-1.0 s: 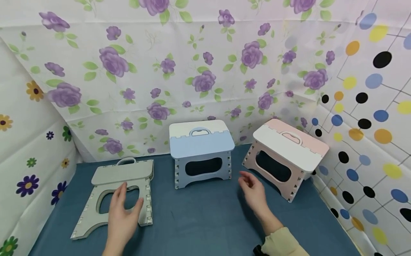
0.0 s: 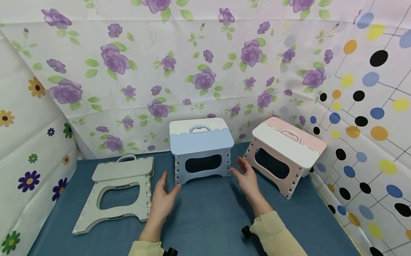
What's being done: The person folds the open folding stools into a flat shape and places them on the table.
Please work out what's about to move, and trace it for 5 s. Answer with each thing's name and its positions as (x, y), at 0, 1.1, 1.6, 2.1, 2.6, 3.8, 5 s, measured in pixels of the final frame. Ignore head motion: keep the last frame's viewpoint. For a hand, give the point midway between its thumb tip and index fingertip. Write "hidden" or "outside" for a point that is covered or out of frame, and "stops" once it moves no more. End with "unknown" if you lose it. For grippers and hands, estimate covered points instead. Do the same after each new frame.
blue and white folding stool: (202, 149) (201, 150) (198, 157) (197, 160) stops
left hand: (171, 176) (178, 178) (177, 181) (175, 183) stops
right hand: (231, 162) (223, 163) (222, 171) (221, 180) stops

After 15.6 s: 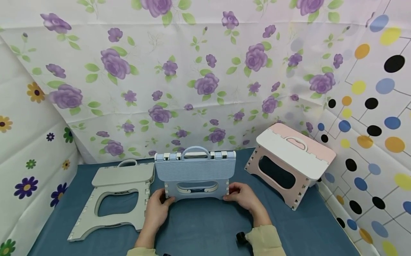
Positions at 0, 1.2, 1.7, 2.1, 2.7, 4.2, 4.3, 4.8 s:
blue and white folding stool: (196, 175) (196, 175) (196, 176) (196, 176) (190, 167) (188, 187) stops
left hand: (171, 190) (171, 191) (172, 192) (171, 191) (167, 191) (160, 204) (160, 205) (162, 210)
right hand: (223, 192) (222, 192) (223, 191) (222, 190) (219, 187) (216, 201) (216, 201) (215, 206)

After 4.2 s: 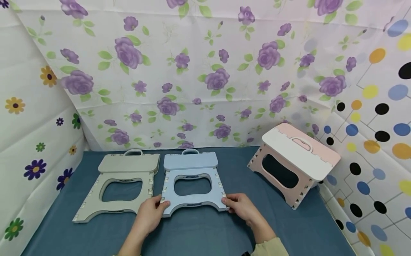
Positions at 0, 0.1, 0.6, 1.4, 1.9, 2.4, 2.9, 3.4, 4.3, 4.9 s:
left hand: (164, 196) (164, 196) (166, 201) (165, 202) (164, 201) (162, 201) (163, 198) (162, 189) (160, 185) (160, 185)
right hand: (219, 196) (219, 196) (217, 200) (215, 200) (214, 199) (212, 199) (223, 191) (250, 182) (299, 185) (297, 182)

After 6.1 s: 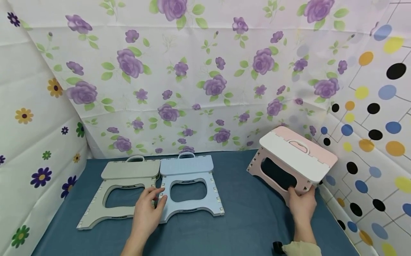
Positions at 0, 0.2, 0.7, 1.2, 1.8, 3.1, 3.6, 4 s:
pink and white folding stool: (292, 166) (289, 167) (277, 169) (273, 170) (268, 173) stops
left hand: (165, 191) (166, 191) (167, 192) (168, 192) (172, 192) (210, 194) (232, 194) (237, 195)
right hand: (297, 183) (294, 183) (287, 185) (286, 183) (284, 182) (278, 190) stops

